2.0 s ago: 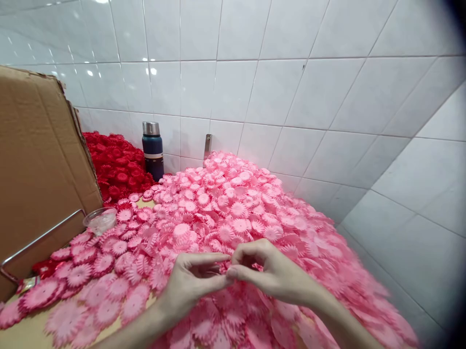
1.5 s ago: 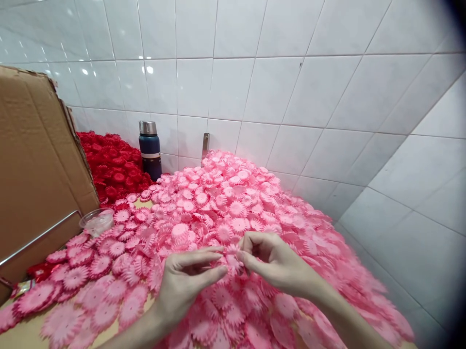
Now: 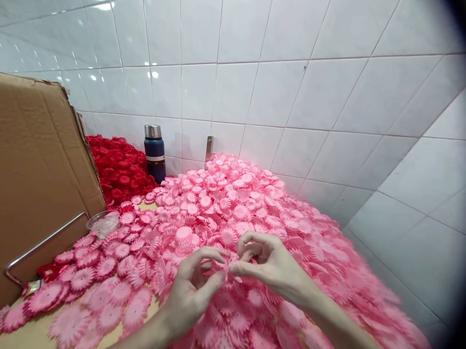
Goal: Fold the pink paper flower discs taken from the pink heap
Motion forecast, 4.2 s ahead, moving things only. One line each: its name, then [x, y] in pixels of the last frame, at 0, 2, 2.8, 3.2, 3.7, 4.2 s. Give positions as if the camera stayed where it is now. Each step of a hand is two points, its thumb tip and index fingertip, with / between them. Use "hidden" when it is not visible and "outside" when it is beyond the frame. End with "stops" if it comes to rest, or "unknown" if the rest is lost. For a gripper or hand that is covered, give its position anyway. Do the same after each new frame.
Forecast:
stack of pink paper flower discs: [226, 266] [231, 280] [228, 270] [227, 274] [228, 272] [231, 271]
left hand: [227, 273]/[230, 267] [233, 275]/[243, 284] [235, 280]/[231, 256] [239, 292]/[233, 265] [238, 289]/[231, 261] [237, 284]/[233, 265]
right hand: [226, 273]/[238, 262] [322, 201]/[326, 199] [230, 280]/[234, 286] [229, 276]/[232, 290] [230, 269]/[233, 287] [239, 264]/[241, 277]

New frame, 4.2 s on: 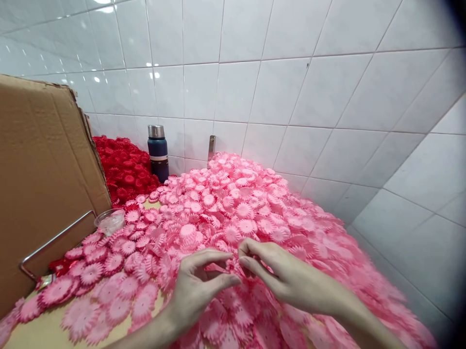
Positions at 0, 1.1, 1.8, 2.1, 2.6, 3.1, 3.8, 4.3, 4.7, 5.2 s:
stack of pink paper flower discs: [234, 266] [232, 264] [229, 260] [228, 261] [227, 266] [230, 276] [227, 279] [228, 267] [232, 268] [233, 269]
pink paper flower disc: hidden hidden hidden hidden hidden [247, 269] [278, 213] hidden hidden hidden
left hand: [241, 279]/[237, 260] [239, 276]/[237, 261] [225, 267]/[227, 257] [226, 264]/[227, 259] [220, 263]/[223, 257] [229, 275]/[226, 270] [232, 265]/[224, 267] [233, 264]/[230, 266] [239, 269]/[234, 269] [236, 267]/[235, 274]
right hand: [242, 259]/[245, 272] [240, 262]/[242, 274] [237, 258]/[242, 269] [232, 263]/[240, 271] [240, 266]/[252, 271] [248, 271]/[264, 271] [270, 219]/[275, 217] [246, 253]/[247, 249] [237, 258]/[247, 253] [238, 261]/[261, 264]

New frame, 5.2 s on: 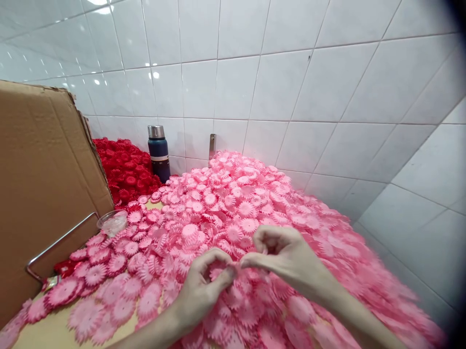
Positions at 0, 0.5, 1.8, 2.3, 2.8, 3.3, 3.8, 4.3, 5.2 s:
stack of pink paper flower discs: [236, 269] [232, 261] [224, 271] [233, 270] [236, 268] [238, 265] [233, 260] [213, 245] [229, 260]
left hand: [239, 266]/[237, 274] [233, 260]/[233, 263] [243, 281]/[240, 253] [246, 286]/[242, 262] [247, 286]/[244, 261] [241, 275]/[239, 253] [239, 274]/[239, 256] [212, 239]/[211, 239] [234, 266]/[228, 250]
right hand: [240, 261]/[264, 263] [234, 222]/[227, 194] [228, 277]/[230, 268] [241, 279]/[238, 267] [245, 279]/[249, 266] [256, 263]/[240, 272] [242, 261]/[251, 276] [242, 248]/[256, 263] [230, 270]/[239, 274]

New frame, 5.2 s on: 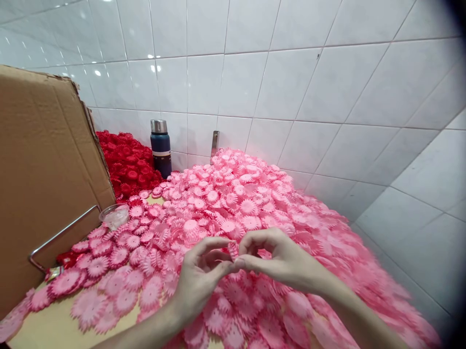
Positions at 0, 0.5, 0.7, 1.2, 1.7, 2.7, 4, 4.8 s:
left hand: [237, 262]/[230, 246] [242, 270]/[239, 248] [241, 270]/[239, 249] [243, 272]/[242, 251] [242, 274]/[242, 252] [243, 274]/[242, 250] [239, 268]/[238, 254] [234, 255]/[239, 265]
right hand: [233, 266]/[242, 270] [239, 267]/[244, 268] [242, 277]/[244, 269] [243, 271]/[246, 266] [242, 268]/[245, 270] [241, 265]/[241, 269] [246, 260]/[246, 267] [246, 256]/[246, 266]

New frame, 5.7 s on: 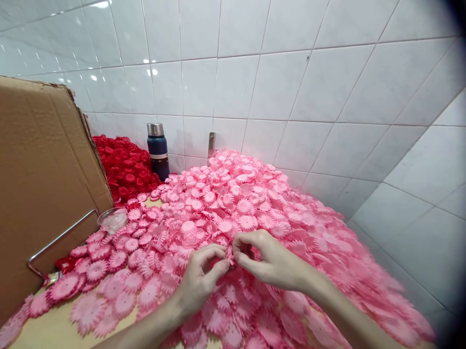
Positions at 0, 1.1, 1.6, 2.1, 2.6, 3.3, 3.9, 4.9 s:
stack of pink paper flower discs: [231, 256] [230, 254] [231, 252] [227, 257] [230, 257] [230, 263] [234, 268] [225, 263]
left hand: [231, 261]/[233, 272] [230, 259]/[228, 273] [226, 257]/[224, 270] [236, 259]/[229, 270] [231, 260]/[223, 276] [230, 259]/[227, 279] [237, 265]/[233, 287] [233, 267]/[238, 264]
right hand: [239, 257]/[243, 267] [242, 249]/[243, 256] [247, 241]/[247, 251] [239, 262]/[235, 269] [244, 252]/[246, 262] [247, 265]/[240, 269] [245, 257]/[251, 265] [245, 265]/[230, 276]

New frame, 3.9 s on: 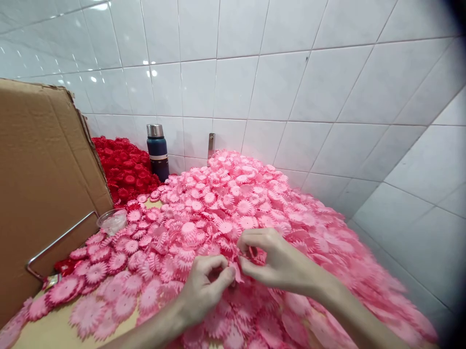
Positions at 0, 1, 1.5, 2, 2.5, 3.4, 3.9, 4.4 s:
stack of pink paper flower discs: [235, 269] [226, 264] [232, 273] [233, 258] [229, 256] [224, 255] [230, 251] [217, 251]
left hand: [238, 266]/[234, 289] [234, 268]/[239, 265] [237, 268]/[220, 296] [229, 254]/[234, 244] [235, 262]/[233, 249] [229, 253]/[229, 249] [231, 254]/[234, 252] [219, 243]/[220, 254]
right hand: [246, 258]/[252, 266] [246, 266]/[232, 277] [245, 230]/[244, 229] [263, 222]/[264, 213] [229, 250]/[234, 249] [229, 265]/[222, 232] [234, 253]/[228, 246] [230, 260]/[245, 257]

